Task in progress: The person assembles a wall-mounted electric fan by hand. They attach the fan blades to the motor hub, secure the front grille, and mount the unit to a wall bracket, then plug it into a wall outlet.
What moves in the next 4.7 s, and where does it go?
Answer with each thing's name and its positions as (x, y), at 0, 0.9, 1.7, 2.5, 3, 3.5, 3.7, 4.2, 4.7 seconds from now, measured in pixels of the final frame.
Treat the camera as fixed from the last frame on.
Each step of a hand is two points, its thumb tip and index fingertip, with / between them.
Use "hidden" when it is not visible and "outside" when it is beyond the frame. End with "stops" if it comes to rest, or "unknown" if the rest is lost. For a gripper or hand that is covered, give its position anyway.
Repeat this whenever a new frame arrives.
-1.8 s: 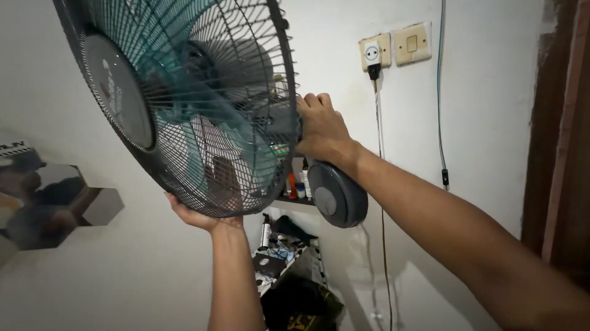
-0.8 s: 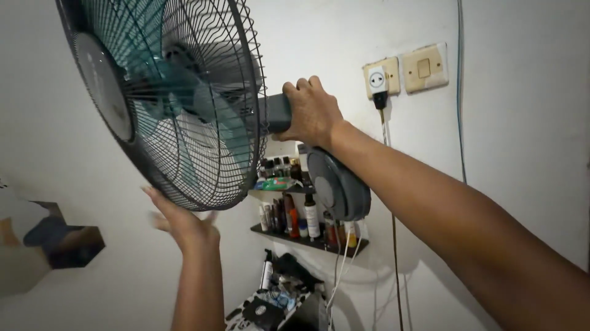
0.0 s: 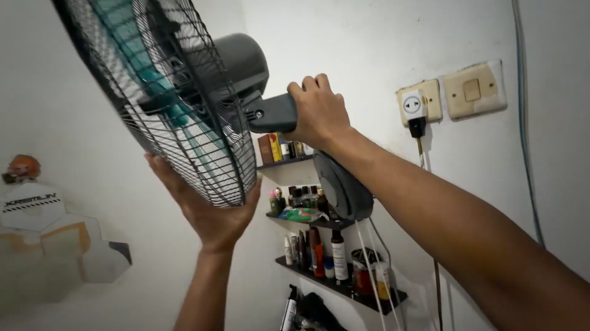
grey wall fan with teal blades: (198, 106) (181, 81) (193, 73) (189, 64) (192, 61) (193, 72) (193, 63) (173, 41) (181, 35)
left hand: (256, 180)/(158, 162) (246, 171)/(174, 161) (240, 159)/(171, 139) (240, 160)/(171, 136) (279, 174)/(229, 149) (263, 76)/(269, 85) (268, 77)/(272, 94) (256, 60)/(234, 56) (260, 52)/(243, 49)
right hand: (283, 135)/(293, 95) (274, 122)/(279, 84) (267, 115)/(270, 80) (261, 118)/(270, 82) (255, 116)/(269, 80) (278, 107)/(278, 88) (277, 107)/(283, 82) (306, 65)/(296, 73) (309, 76)/(314, 54)

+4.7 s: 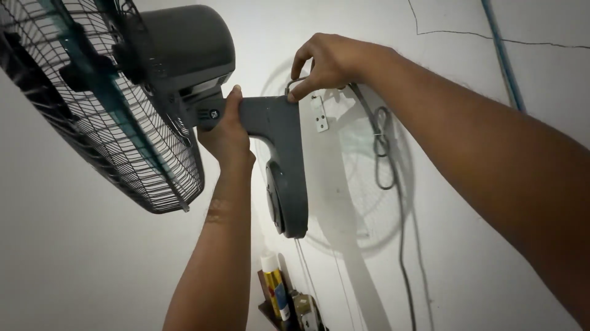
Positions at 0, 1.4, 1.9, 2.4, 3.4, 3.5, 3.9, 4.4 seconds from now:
grey wall fan with teal blades: (152, 92) (184, 115) (186, 133) (186, 134) (173, 107) (163, 105) (162, 102) (152, 101)
left hand: (237, 89)/(223, 90) (252, 102)/(258, 99) (255, 125)/(248, 125) (252, 123)/(234, 134) (296, 180)/(292, 157) (313, 180)/(289, 152) (312, 170)/(278, 145) (308, 172)/(276, 148)
right hand: (294, 103)/(299, 78) (306, 102)/(300, 93) (302, 117)/(302, 109) (296, 129)/(302, 120) (263, 133)/(257, 104) (260, 136)/(248, 98) (247, 117)/(251, 104) (253, 136)/(243, 93)

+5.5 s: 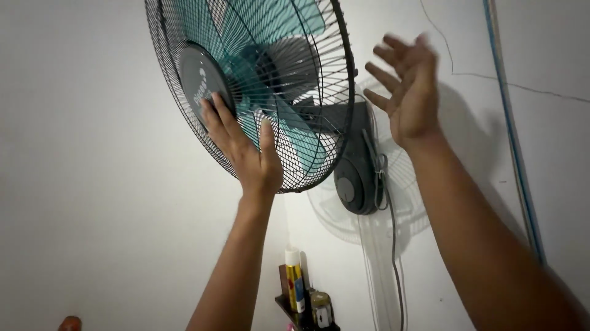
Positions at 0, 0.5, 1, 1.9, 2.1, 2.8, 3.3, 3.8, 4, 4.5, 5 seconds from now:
grey wall fan with teal blades: (267, 90) (258, 84) (238, 82) (222, 89) (219, 90) (223, 88) (226, 82) (228, 82) (233, 84) (246, 86) (238, 81)
left hand: (264, 121)/(214, 95) (262, 121)/(207, 92) (264, 120)/(204, 98) (259, 131)/(199, 110) (260, 134)/(200, 118) (347, 165)/(320, 152) (347, 164)/(307, 157) (352, 164)/(311, 161) (358, 162)/(318, 155) (365, 169)/(329, 159) (356, 160)/(315, 150)
right hand: (415, 52)/(390, 39) (293, 100)/(332, 8) (293, 94)/(320, 5) (295, 108)/(321, 17) (295, 113)/(317, 20) (290, 101)/(304, 11) (296, 105)/(316, 14) (295, 104)/(310, 6) (296, 103)/(313, 9) (352, 35)/(342, 18) (324, 113)/(328, 75)

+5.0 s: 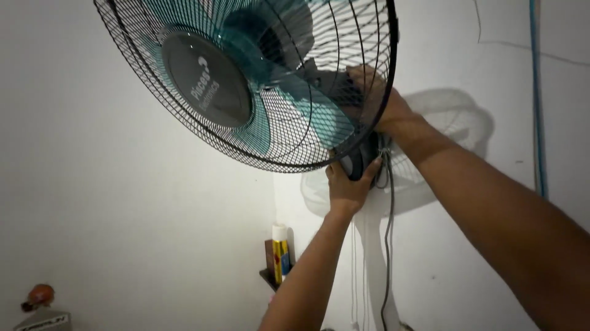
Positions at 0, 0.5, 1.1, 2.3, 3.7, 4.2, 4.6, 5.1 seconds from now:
grey wall fan with teal blades: (258, 69) (286, 67) hidden hidden hidden hidden hidden hidden
grey power plug with cord: hidden hidden (465, 321) (507, 263) outside (589, 112) (568, 122) (560, 136)
left hand: (378, 164)/(333, 149) (369, 174)/(336, 157) (408, 143)/(377, 127) (524, 266)/(490, 251) (589, 159)/(561, 159) outside/(561, 158) outside/(554, 142) outside/(566, 149)
right hand: (346, 110)/(354, 70) (362, 101)/(366, 53) (421, 116)/(432, 74) (569, 261)/(558, 235) (572, 182)/(580, 161) (569, 120)/(584, 100) (558, 119)/(573, 105) (556, 129)/(556, 114)

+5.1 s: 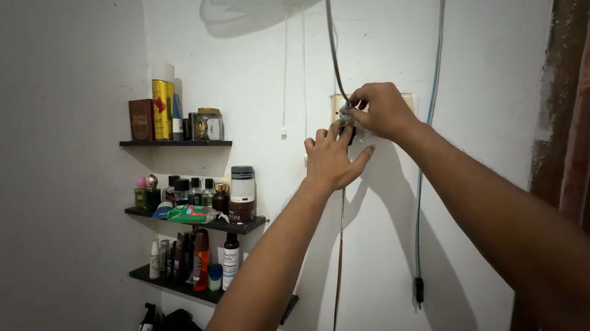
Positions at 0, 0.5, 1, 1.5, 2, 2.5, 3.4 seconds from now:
grey power plug with cord: (348, 110) (347, 114) (346, 115) (361, 111) stops
white pull cord with knob: (305, 161) (305, 161) (305, 161) (305, 161) (305, 161) (339, 179) (327, 155)
left hand: (370, 151)/(350, 127) (371, 151)/(350, 127) (371, 152)/(351, 125) (331, 156)/(316, 137) (322, 161)/(306, 159) (324, 156)/(323, 161) (324, 150)/(320, 149)
right hand: (348, 113)/(350, 105) (348, 115)/(353, 108) (350, 117)/(354, 109) (357, 122)/(359, 104) (338, 151)/(343, 148) (326, 145)/(329, 154) (334, 140)/(336, 148)

